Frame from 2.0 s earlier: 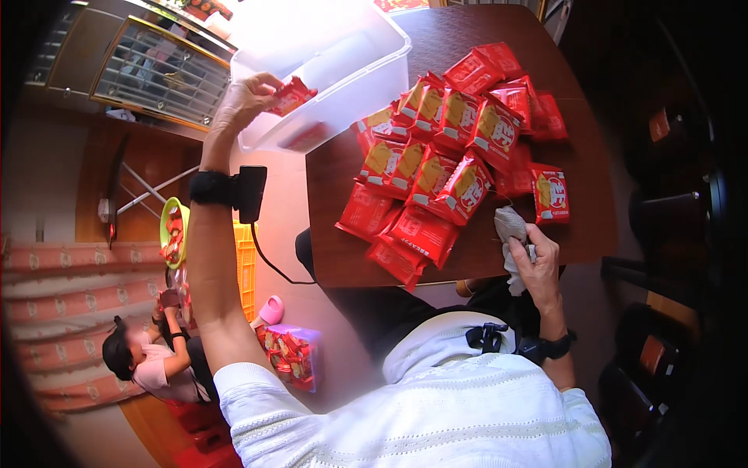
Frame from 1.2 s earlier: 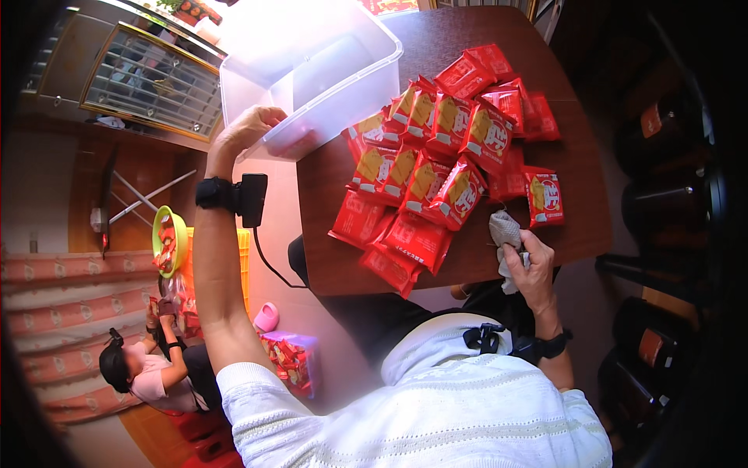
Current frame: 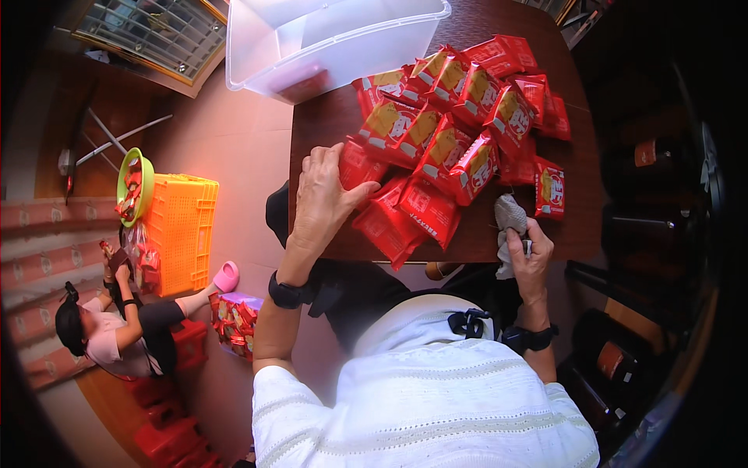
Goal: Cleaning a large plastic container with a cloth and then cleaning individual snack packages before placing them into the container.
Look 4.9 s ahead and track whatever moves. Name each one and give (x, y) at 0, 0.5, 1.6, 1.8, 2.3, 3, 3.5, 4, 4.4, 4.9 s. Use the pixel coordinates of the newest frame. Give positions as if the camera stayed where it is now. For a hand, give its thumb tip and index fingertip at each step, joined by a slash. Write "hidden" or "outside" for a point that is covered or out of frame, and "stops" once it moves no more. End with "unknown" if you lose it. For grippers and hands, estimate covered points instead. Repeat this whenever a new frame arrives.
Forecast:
grey cleaning cloth: (510, 221) (505, 226) (323, 205) (320, 206) (321, 221) (325, 230) (298, 272) (291, 222) (321, 208) (336, 227)
red biscuit packet: (360, 167) (316, 175) (315, 255) (312, 251) (297, 249) (294, 217) (266, 237) (308, 273) (287, 256) (288, 242)
left hand: (372, 186)/(341, 144) (328, 189)/(294, 155) (307, 289)/(310, 226) (302, 278)/(297, 218) (297, 264)/(291, 228) (265, 240)/(281, 207) (235, 239)/(250, 197) (252, 266)/(291, 217) (259, 273)/(267, 217) (247, 263)/(256, 209)
right hand: (509, 231)/(513, 219) (511, 236)/(507, 224) (337, 214)/(315, 187) (343, 226)/(312, 190) (330, 245)/(315, 215) (329, 259)/(322, 232) (323, 300)/(301, 284) (312, 259)/(275, 234) (322, 236)/(312, 206) (336, 249)/(313, 227)

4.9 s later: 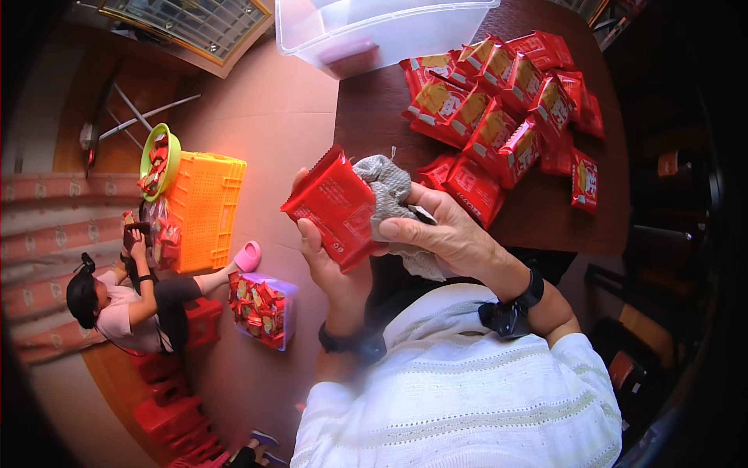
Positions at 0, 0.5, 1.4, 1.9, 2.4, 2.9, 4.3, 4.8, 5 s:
grey cleaning cloth: (389, 193) (405, 185) (540, 225) (537, 225) (534, 222) (536, 222) (530, 201) stops
red biscuit packet: (335, 208) (360, 219) (334, 14) (340, 32) (327, 35) hidden (347, 31) stops
red biscuit packet: (473, 190) (473, 190) (473, 190) (473, 190) (473, 190) (473, 190) (415, 142) (380, 143) (381, 142)
left hand: (292, 225)/(301, 174) (364, 251)/(370, 241) (327, 14)/(329, 3) (340, 42)/(340, 36) (328, 40)/(335, 43) (412, 135)/(438, 108) (396, 165)/(400, 136) (386, 165)/(383, 141) (365, 30)/(361, 18)
right hand: (392, 214)/(363, 194) (417, 181)/(381, 184) (550, 221)/(534, 215) (546, 227)/(533, 217) (541, 224)/(531, 215) (540, 224)/(530, 214) (529, 206)/(533, 197) (521, 209)/(530, 199) (520, 213)/(530, 201)

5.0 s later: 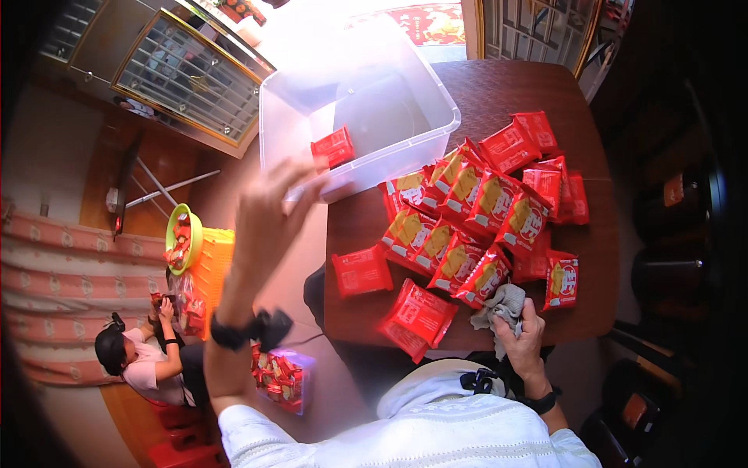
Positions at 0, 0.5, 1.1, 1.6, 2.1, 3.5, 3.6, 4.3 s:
clear plastic container: (356, 113) (356, 113) (356, 113) (356, 113) (356, 113) (379, 114) stops
red biscuit packet: (333, 147) (325, 151) (322, 159) (319, 169) (326, 167) (351, 141) stops
left hand: (326, 187)/(323, 172) (335, 149)/(330, 123) (324, 161)/(322, 151) (326, 176)/(325, 166) (320, 173)/(319, 163) (311, 131)/(290, 99) (316, 126)/(299, 96) (351, 149)/(348, 118)
right hand: (494, 318)/(506, 304) (490, 325)/(504, 308) (489, 329)/(503, 313) (489, 326)/(504, 309) (489, 325)/(503, 309) (488, 329)/(503, 314) (488, 329)/(503, 315) (485, 336)/(502, 318)

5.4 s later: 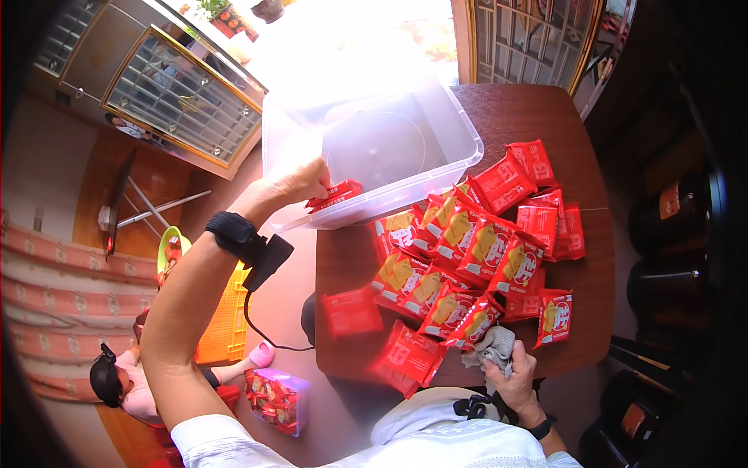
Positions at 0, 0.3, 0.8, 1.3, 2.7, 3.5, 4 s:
red biscuit packet: (334, 193) (335, 191) (338, 176) (336, 180) (332, 197) stops
left hand: (322, 195)/(325, 188) (324, 193)/(325, 186) (342, 171)/(336, 157) (338, 192)/(338, 161) (331, 206)/(350, 195) (327, 208)/(347, 185) (325, 208)/(348, 190)
right hand: (482, 362)/(497, 346) (483, 362)/(497, 345) (483, 361)/(498, 347) (478, 374)/(497, 358) stops

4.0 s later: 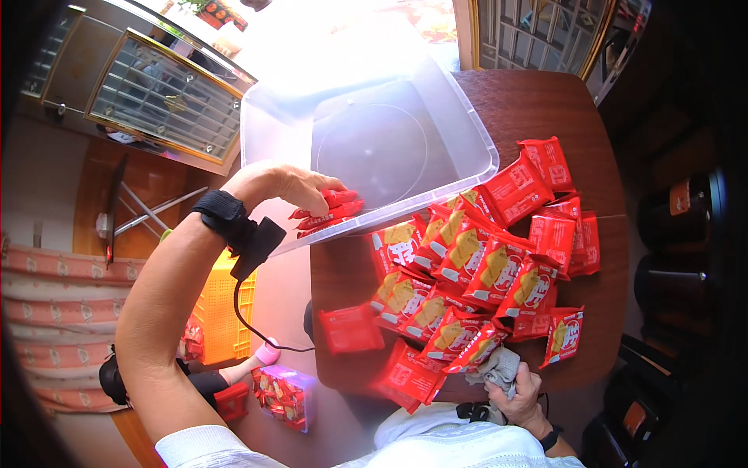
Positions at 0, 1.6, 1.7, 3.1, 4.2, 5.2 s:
grey cleaning cloth: (497, 369) (499, 365) (501, 371) (307, 410) (293, 386) (366, 389)
red biscuit packet: (328, 201) (323, 178) stops
red biscuit packet: (351, 329) (351, 329) (357, 322) (276, 399) (281, 395) (317, 414)
left hand: (318, 217)/(344, 192) (352, 340)/(344, 292) (356, 334)/(342, 288) (262, 404)/(273, 377) (281, 397)/(302, 362) (326, 399)/(307, 405)
right hand: (484, 387)/(502, 369) (505, 378)/(507, 358) (507, 385)/(505, 363) (307, 425)/(295, 391) (315, 400)/(293, 383) (359, 384)/(342, 377)

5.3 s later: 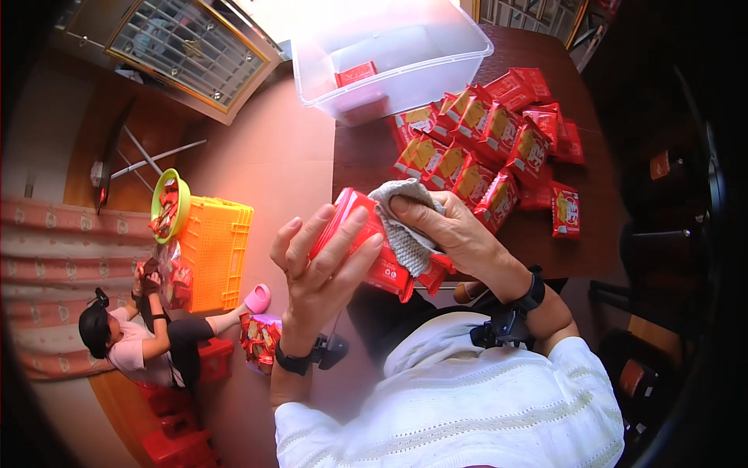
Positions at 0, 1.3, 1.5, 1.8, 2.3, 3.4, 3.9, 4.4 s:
grey cleaning cloth: (406, 220) (383, 201) stops
red biscuit packet: (355, 75) (355, 75) (355, 75) (359, 80) (371, 87) (367, 98) stops
red biscuit packet: (365, 242) (314, 192) (311, 196) (307, 187) (267, 74) (369, 90) (372, 84) (359, 77)
left hand: (364, 251)/(378, 240) (313, 205)/(298, 193) (311, 209)/(294, 192) (306, 199)/(289, 183) (255, 97)/(243, 83) (343, 96)/(350, 95) (351, 92)/(353, 88) (327, 59)/(338, 49)
right hand: (403, 199)/(380, 209) (379, 62)/(373, 52) (396, 84)/(378, 72) (385, 88)/(365, 70) (398, 95)/(374, 82) (387, 80)/(389, 70) (385, 85)/(379, 76) (392, 81)/(380, 72)

